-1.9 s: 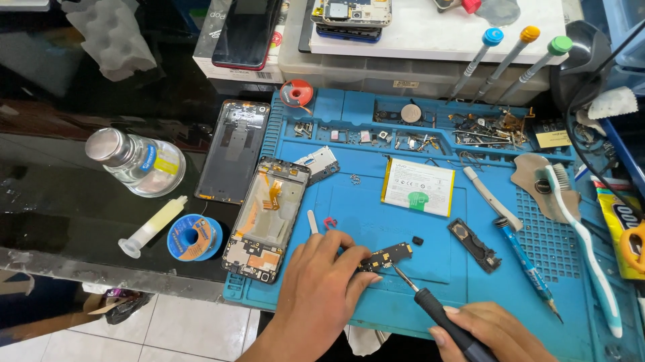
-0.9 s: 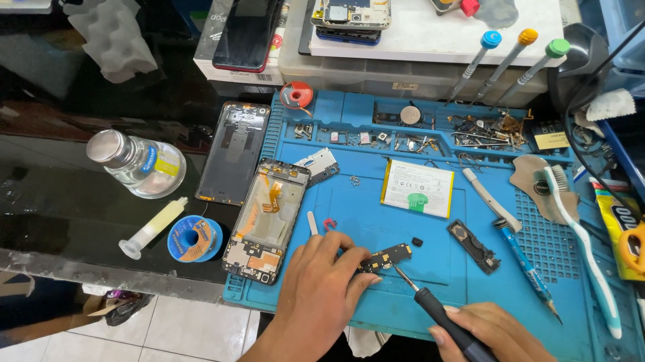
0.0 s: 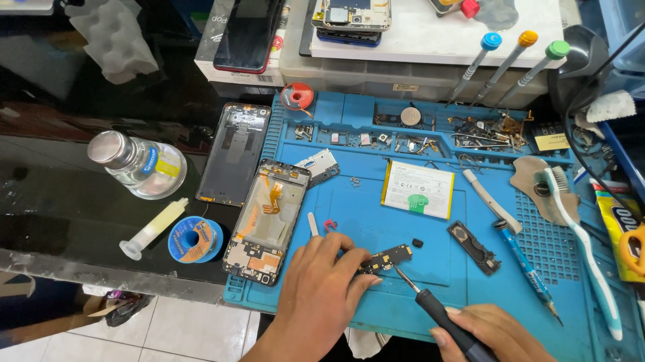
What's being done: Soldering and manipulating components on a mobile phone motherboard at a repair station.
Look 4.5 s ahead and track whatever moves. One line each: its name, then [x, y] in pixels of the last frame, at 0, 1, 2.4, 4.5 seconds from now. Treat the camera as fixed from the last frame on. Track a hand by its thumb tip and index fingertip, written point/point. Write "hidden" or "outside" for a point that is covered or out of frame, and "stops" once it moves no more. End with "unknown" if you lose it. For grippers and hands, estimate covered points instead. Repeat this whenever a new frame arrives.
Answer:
black-handled soldering iron: [442, 317] [443, 319] [444, 318] [468, 306]
right hand: [435, 327]/[444, 306] [437, 325]/[446, 308] [439, 325]/[446, 306] [460, 316]/[475, 288]

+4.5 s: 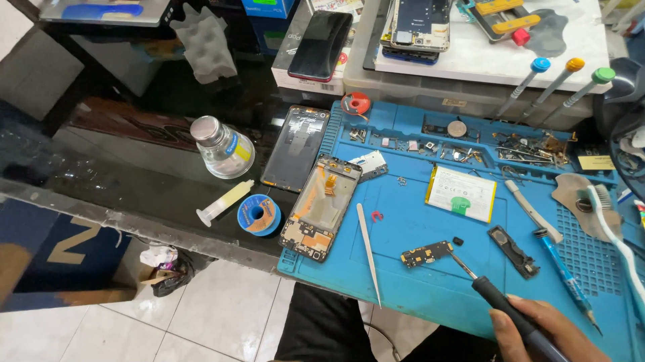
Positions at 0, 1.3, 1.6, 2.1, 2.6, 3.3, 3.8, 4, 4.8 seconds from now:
black-handled soldering iron: [500, 303] [502, 305] [498, 309] [481, 312] stops
blue solder wire spool: [259, 215] [363, 274] [399, 277] [400, 277] stops
left hand: outside [362, 296]/[360, 282] [396, 292]/[403, 289] [404, 292]/[407, 287] [405, 291]/[409, 285] [405, 292]/[409, 286] [411, 292]/[412, 284] [412, 292]/[413, 285] [415, 296]/[415, 286]
right hand: [492, 311]/[508, 287] [497, 314]/[509, 299] [494, 319]/[504, 301] [475, 318]/[487, 304] stops

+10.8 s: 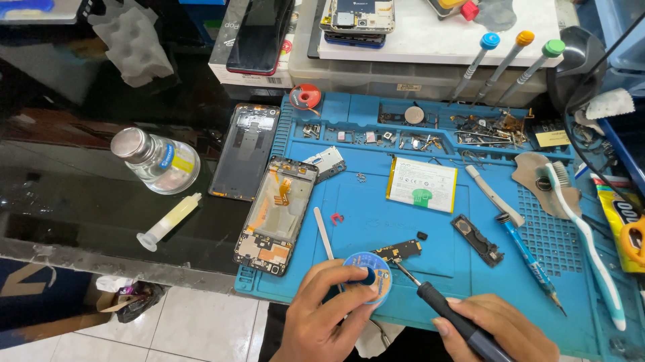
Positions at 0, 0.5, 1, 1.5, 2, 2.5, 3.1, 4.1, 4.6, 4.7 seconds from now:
black-handled soldering iron: [444, 308] [448, 309] [454, 307] stops
blue solder wire spool: [367, 278] [367, 279] [371, 278] [379, 281] [379, 279] [382, 278] [378, 278] [382, 277] [378, 276] [374, 274]
left hand: [375, 299]/[374, 288] [374, 298]/[373, 289] [378, 299]/[378, 290] [386, 304]/[384, 295] [388, 301]/[387, 292] [391, 300]/[389, 291] [387, 299]/[386, 290] [389, 299]/[389, 289] [386, 297]/[386, 288] [382, 296]/[381, 285]
right hand: [437, 312]/[450, 299] [444, 312]/[454, 301] [449, 313]/[460, 297] [455, 313]/[464, 300] stops

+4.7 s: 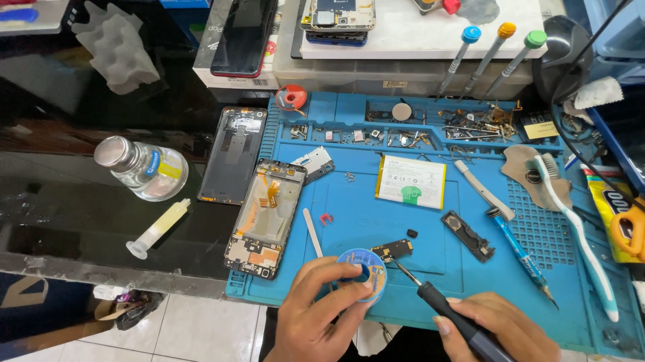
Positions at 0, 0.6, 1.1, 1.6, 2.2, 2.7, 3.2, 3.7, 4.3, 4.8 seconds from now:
blue solder wire spool: [361, 275] [345, 265] [342, 266] [339, 265] [342, 266] [281, 252] [162, 234] [177, 235] stops
left hand: [369, 296]/[367, 285] [352, 287]/[352, 275] [349, 288]/[349, 277] [348, 288]/[347, 277] [349, 288]/[348, 277] [292, 271]/[284, 265] [174, 243]/[159, 237] [193, 243]/[181, 236] [180, 260]/[174, 253] [371, 278]/[359, 237]

